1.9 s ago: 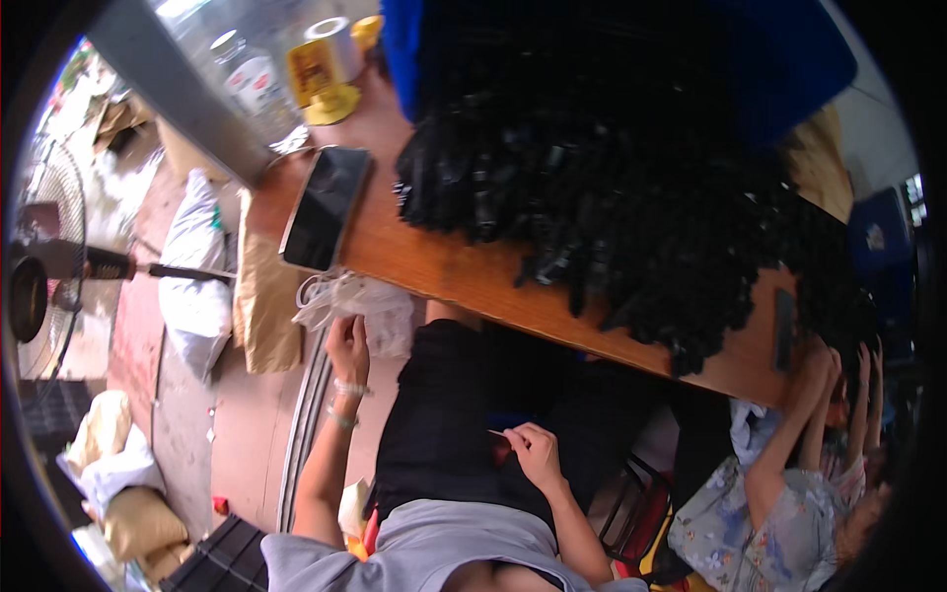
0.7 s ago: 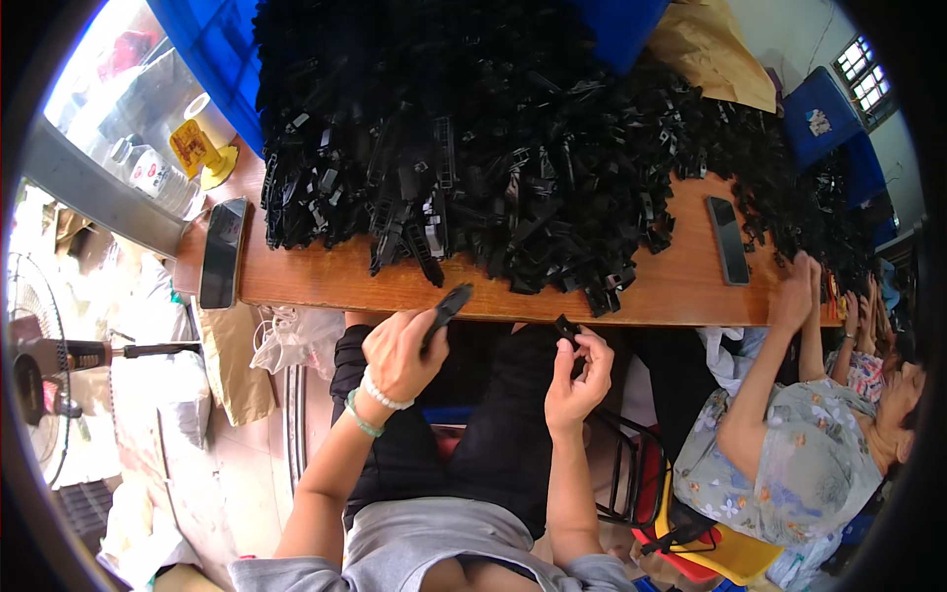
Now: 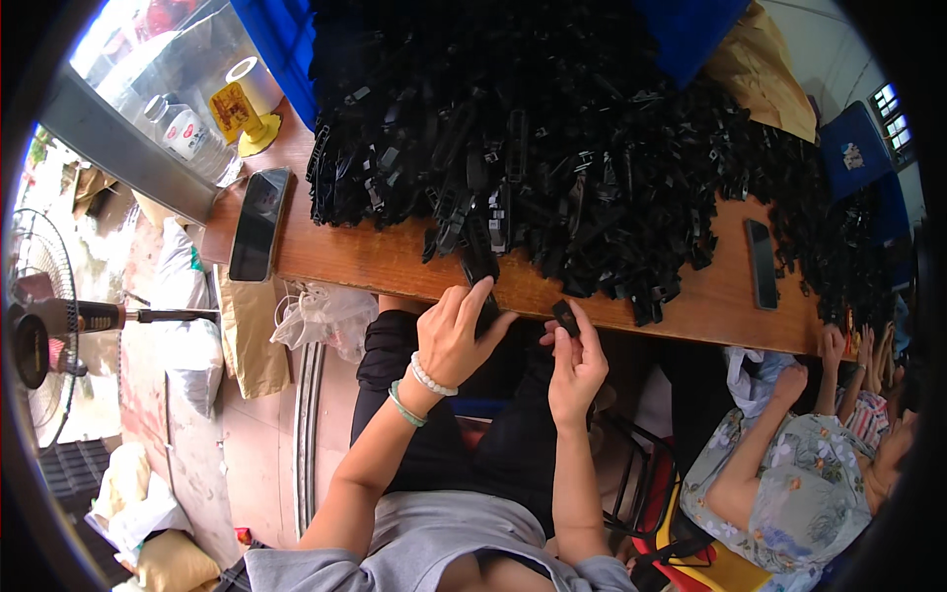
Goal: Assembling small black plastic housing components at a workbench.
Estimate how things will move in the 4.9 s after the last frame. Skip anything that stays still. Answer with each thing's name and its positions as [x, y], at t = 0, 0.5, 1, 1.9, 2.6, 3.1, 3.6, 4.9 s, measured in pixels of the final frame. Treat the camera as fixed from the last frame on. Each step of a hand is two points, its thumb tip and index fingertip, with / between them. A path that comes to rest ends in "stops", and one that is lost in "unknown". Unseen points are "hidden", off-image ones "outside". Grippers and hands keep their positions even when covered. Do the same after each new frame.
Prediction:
long black plastic housing: [485, 306] [507, 293] [502, 287] hidden hidden hidden hidden hidden
small black plastic cap: [565, 317] [536, 307] [519, 295] hidden hidden hidden hidden hidden
long black plastic housing: hidden hidden hidden [508, 260] [515, 307] [521, 317] hidden hidden
small black plastic cap: hidden hidden hidden [569, 305] [559, 305] [548, 325] hidden hidden
long black plastic housing: hidden hidden hidden [498, 259] [498, 259] [498, 259] [498, 259] [527, 303]
left hand: [502, 312]/[487, 278] [502, 305]/[504, 284] [486, 306]/[500, 285] [522, 281]/[513, 273] [498, 312]/[505, 291] [501, 324]/[510, 300] [508, 335]/[513, 287] [505, 313]/[512, 292]
right hand: [557, 328]/[570, 298] [534, 321]/[547, 296] [522, 313]/[530, 289] [561, 302]/[568, 290] [563, 312]/[562, 285] [553, 341]/[555, 313] [547, 331]/[544, 313] [554, 329]/[555, 298]

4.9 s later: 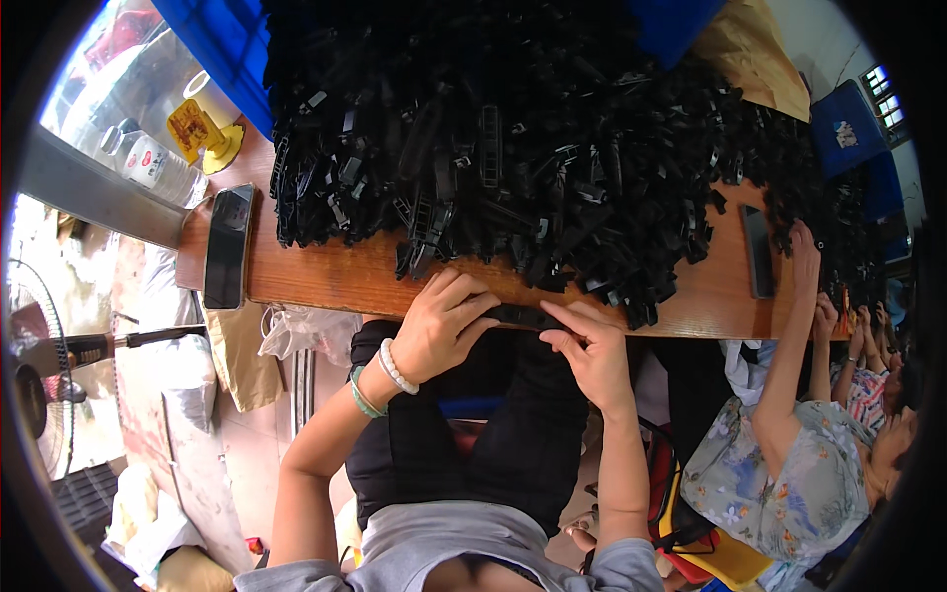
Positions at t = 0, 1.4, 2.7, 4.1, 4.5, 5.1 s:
long black plastic housing: hidden [557, 257] [514, 307] hidden hidden hidden
long black plastic housing: hidden hidden hidden hidden [501, 294] [511, 311]
small black plastic cap: hidden hidden hidden [567, 286] [560, 308] [538, 319]
left hand: [489, 322]/[495, 300] [546, 265]/[543, 257] [483, 313]/[488, 293] [504, 250]/[521, 221] [501, 321]/[510, 309] [484, 313]/[493, 295]
right hand: [542, 336]/[541, 303] [554, 293]/[570, 271] [548, 325]/[549, 298] [558, 293]/[564, 286] [563, 313]/[573, 294] [535, 332]/[540, 305]

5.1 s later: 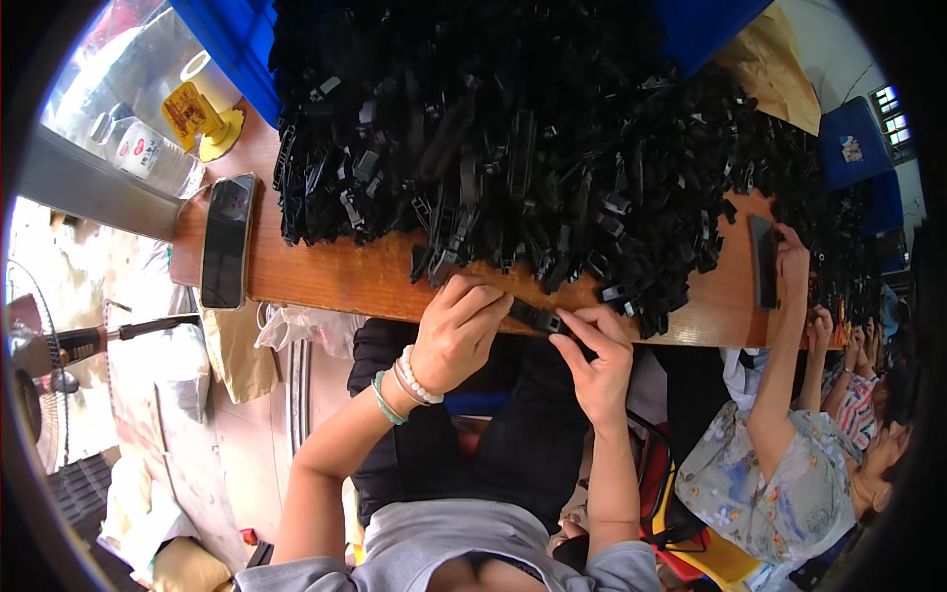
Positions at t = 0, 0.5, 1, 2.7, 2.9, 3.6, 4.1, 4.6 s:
long black plastic housing: hidden hidden [519, 244] [570, 318] [560, 316] [547, 320] [526, 382] hidden
small black plastic cap: hidden hidden hidden [603, 316] [588, 325] [566, 328] [551, 388] hidden
left hand: [498, 315]/[508, 297] [524, 281]/[544, 256] [519, 300]/[542, 275] [543, 319]/[556, 301] [523, 317]/[545, 296] [518, 332]/[546, 309] [519, 325]/[544, 304] [494, 305]/[518, 285]
right hand: [548, 335]/[554, 308] [587, 334]/[587, 318] [623, 262]/[635, 253] [599, 330]/[614, 306] [588, 338]/[599, 314] [565, 346]/[574, 320] [543, 395]/[545, 376] [631, 307]/[635, 290]

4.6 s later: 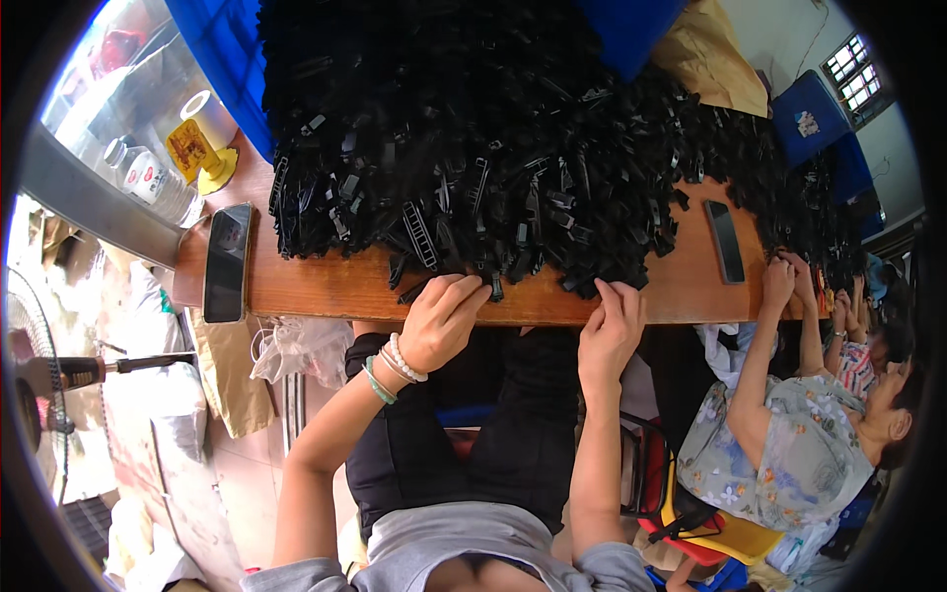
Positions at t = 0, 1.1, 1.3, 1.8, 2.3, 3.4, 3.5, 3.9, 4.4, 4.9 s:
long black plastic housing: [493, 284] [510, 299] [513, 298] [506, 297] [494, 289] hidden hidden hidden hidden hidden
small black plastic cap: hidden [590, 307] [531, 310] [522, 309] [513, 293] hidden hidden hidden hidden hidden
long black plastic housing: hidden hidden hidden hidden hidden [463, 282] [469, 283] [494, 308] [503, 313] [498, 341]
small black plastic cap: hidden hidden hidden hidden hidden [567, 313] [574, 317] [571, 306] [531, 318] [517, 347]
left hand: [470, 307]/[488, 284] [488, 307]/[510, 282] [494, 307]/[512, 277] [482, 297]/[494, 263] [465, 292]/[476, 252] [495, 325]/[490, 300] [491, 325]/[488, 304] [467, 327]/[478, 311] [475, 320]/[482, 299] [482, 346]/[488, 316]
right hand: [598, 298]/[598, 280] [576, 317]/[588, 297] [527, 322]/[539, 301] [518, 328]/[527, 304] [514, 308]/[524, 286] [571, 326]/[576, 310] [573, 324]/[574, 303] [563, 316]/[567, 285] [533, 334]/[534, 305] [518, 356]/[518, 330]

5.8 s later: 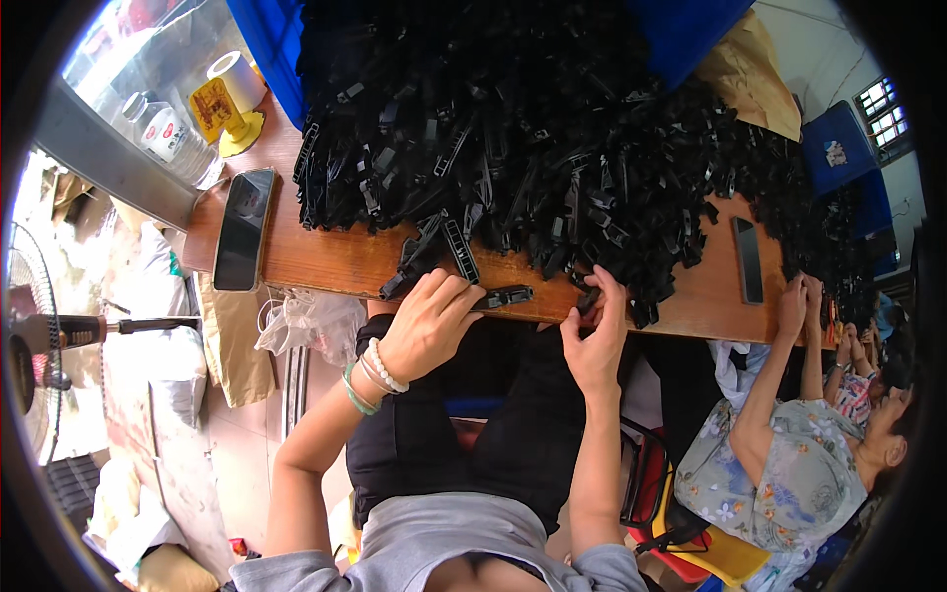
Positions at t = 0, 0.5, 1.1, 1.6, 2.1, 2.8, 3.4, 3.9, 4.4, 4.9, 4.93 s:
long black plastic housing: [500, 297] [516, 302] [517, 306] hidden hidden hidden hidden hidden hidden hidden hidden
small black plastic cap: [587, 299] [568, 305] [544, 313] hidden hidden hidden hidden hidden hidden hidden hidden
ribbed black plastic housing: [460, 252] [460, 252] [460, 252] [474, 256] [505, 303] [504, 303] hidden hidden hidden hidden hidden
small black plastic cap: hidden hidden hidden [577, 283] [563, 292] [525, 307] hidden hidden hidden hidden hidden
long black plastic housing: hidden hidden hidden hidden [414, 272] [414, 272] [449, 266] [512, 303] [521, 314] [510, 298] [512, 299]
small black plastic cap: hidden hidden hidden hidden hidden hidden [596, 303] [577, 296] [539, 329] [525, 310] [526, 307]
left hand: [473, 314]/[480, 287] [488, 305]/[498, 282] [493, 310]/[503, 287] [467, 282]/[478, 247] [494, 317]/[500, 289] [504, 328]/[503, 296] [453, 295]/[452, 277] [499, 293]/[506, 276] [497, 304]/[510, 279] [482, 308]/[510, 272] [484, 309]/[512, 274]
right hand: [576, 308]/[593, 269] [576, 308]/[601, 285] [538, 324]/[545, 300] [568, 312]/[570, 298] [552, 302]/[567, 274] [531, 322]/[531, 301] [581, 288]/[598, 284] [565, 303]/[581, 283] [530, 337]/[545, 315] [524, 330]/[538, 306] [522, 327]/[535, 304]

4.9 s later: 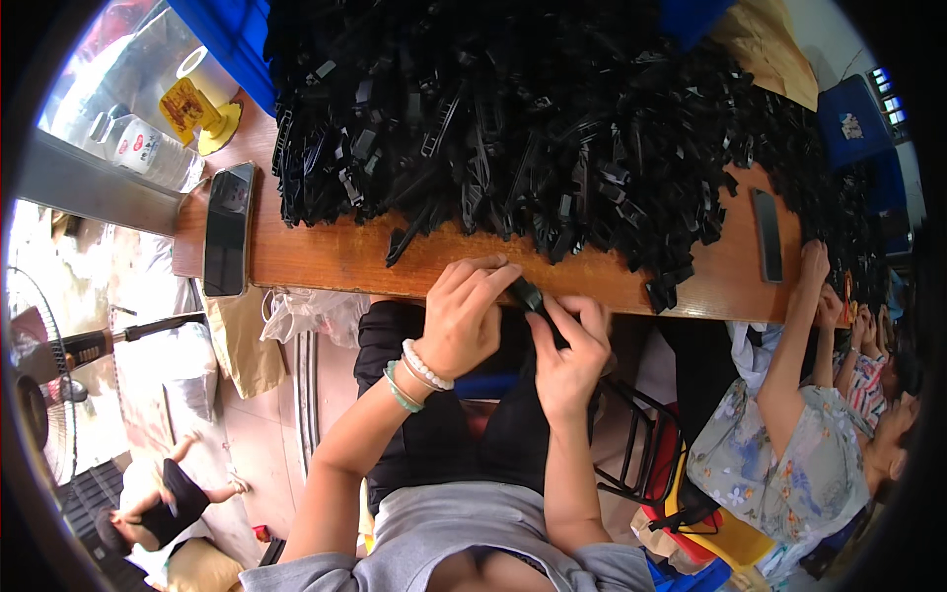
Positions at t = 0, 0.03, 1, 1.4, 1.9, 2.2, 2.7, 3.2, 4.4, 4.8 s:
long black plastic housing: hidden hidden [532, 244] [530, 281] [526, 286] hidden hidden hidden hidden hidden
small black plastic cap: hidden hidden [588, 271] [582, 288] [551, 288] hidden hidden hidden hidden hidden
long black plastic housing: hidden hidden hidden hidden hidden hidden [534, 264] [572, 289] hidden hidden
small black plastic cap: hidden hidden hidden hidden hidden hidden [621, 292] [603, 287] hidden hidden
small black plastic cap: hidden hidden hidden hidden hidden hidden hidden hidden [665, 293] [646, 297]
left hand: [485, 296]/[512, 258] [486, 297]/[515, 260] [536, 272]/[538, 254] [501, 289]/[506, 267] [508, 293]/[517, 273] [544, 288]/[537, 262] [521, 289]/[529, 274] [553, 294]/[579, 269] [591, 270]/[592, 255] [541, 293]/[544, 273]
right hand: [531, 317]/[545, 292] [528, 314]/[542, 290] [578, 281]/[589, 266] [579, 301]/[589, 280] [550, 301]/[551, 276] [571, 330]/[570, 315] [617, 303]/[629, 297] [601, 299]/[617, 280] [622, 327]/[629, 319] [640, 301]/[652, 288]

